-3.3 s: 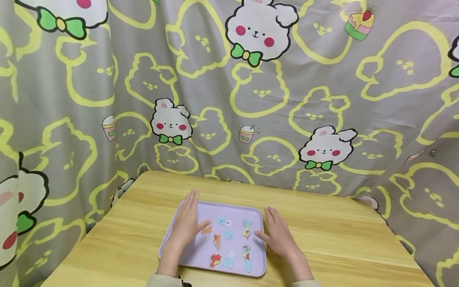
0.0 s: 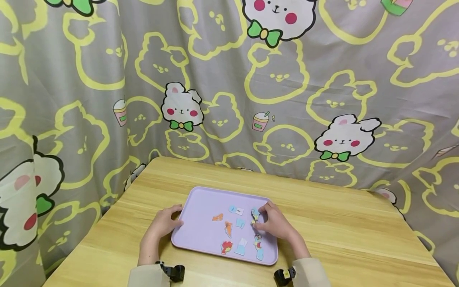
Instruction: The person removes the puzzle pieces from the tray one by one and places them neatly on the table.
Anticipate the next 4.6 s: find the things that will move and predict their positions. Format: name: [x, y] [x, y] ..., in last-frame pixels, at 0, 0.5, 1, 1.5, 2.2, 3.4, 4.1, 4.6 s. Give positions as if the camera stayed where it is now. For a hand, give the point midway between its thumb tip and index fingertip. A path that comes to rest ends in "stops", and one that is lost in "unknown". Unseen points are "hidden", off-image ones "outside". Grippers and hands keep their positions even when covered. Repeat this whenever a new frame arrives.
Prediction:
blue and yellow puzzle piece: [255, 216] [252, 217] [252, 214] [255, 213] [265, 214] [283, 217] [283, 220] [283, 221]
right hand: [256, 221] [253, 220] [254, 217] [256, 218] [266, 217] [283, 221] [284, 225] [285, 226]

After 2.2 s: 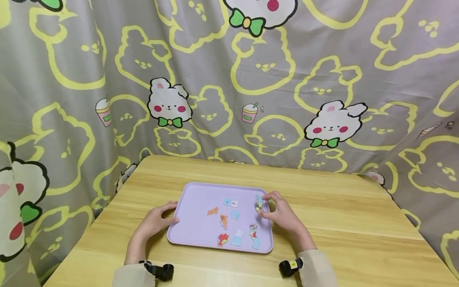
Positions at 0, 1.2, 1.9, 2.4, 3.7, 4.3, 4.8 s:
blue and yellow puzzle piece: [259, 204] [277, 206] [276, 209] [277, 210] hidden [276, 209] [276, 209]
right hand: [260, 208] [277, 210] [278, 213] [279, 215] [262, 218] [253, 233] [253, 238]

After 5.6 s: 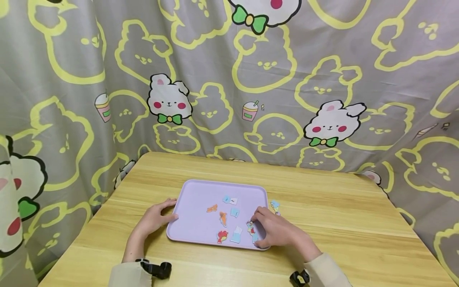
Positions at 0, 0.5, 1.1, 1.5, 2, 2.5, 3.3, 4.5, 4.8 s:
blue, red and green puzzle piece: [252, 233] [252, 232] [252, 232] [249, 229] [248, 222] [250, 221] [263, 216] [280, 213] [282, 212]
right hand: [253, 235] [253, 235] [252, 235] [249, 232] [248, 225] [250, 223] [264, 216] [280, 213] [284, 214]

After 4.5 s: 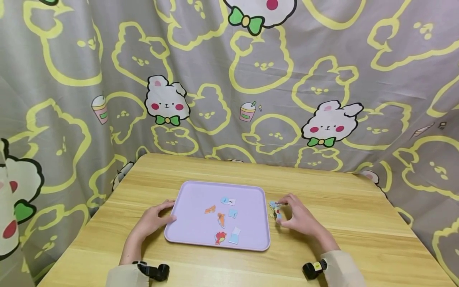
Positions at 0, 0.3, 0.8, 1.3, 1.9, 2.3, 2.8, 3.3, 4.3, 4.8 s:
right hand: [278, 213] [282, 214] [286, 215] [287, 216] [286, 215] [285, 214] [276, 214] [254, 223] [236, 237] [236, 238]

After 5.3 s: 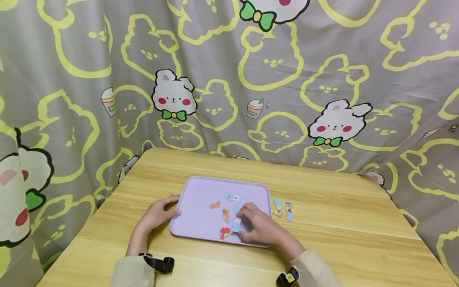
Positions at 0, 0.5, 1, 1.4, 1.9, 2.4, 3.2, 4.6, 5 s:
blue and white puzzle piece: [237, 226] [236, 220] [241, 220] [250, 217] [264, 214] [276, 213] [295, 212] [301, 213] [301, 213]
right hand: [238, 228] [238, 223] [242, 223] [252, 220] [265, 217] [278, 214] [297, 215] stops

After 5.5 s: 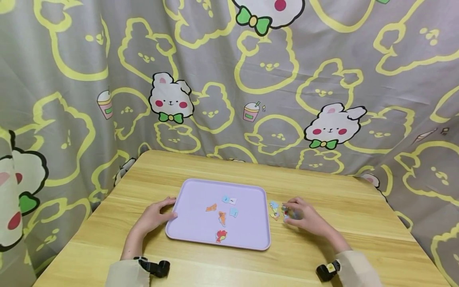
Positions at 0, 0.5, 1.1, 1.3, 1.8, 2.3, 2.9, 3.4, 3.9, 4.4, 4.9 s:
orange puzzle piece with a pale tip: [222, 218] [222, 218] [222, 218] [222, 218] [222, 218] [220, 220] [220, 213] [223, 210] [233, 209] [246, 207] [263, 208]
right hand: [284, 214] [264, 214] [234, 217] [227, 219] [223, 222] [222, 222] [219, 215] [224, 213] [233, 212] [247, 211] [264, 210]

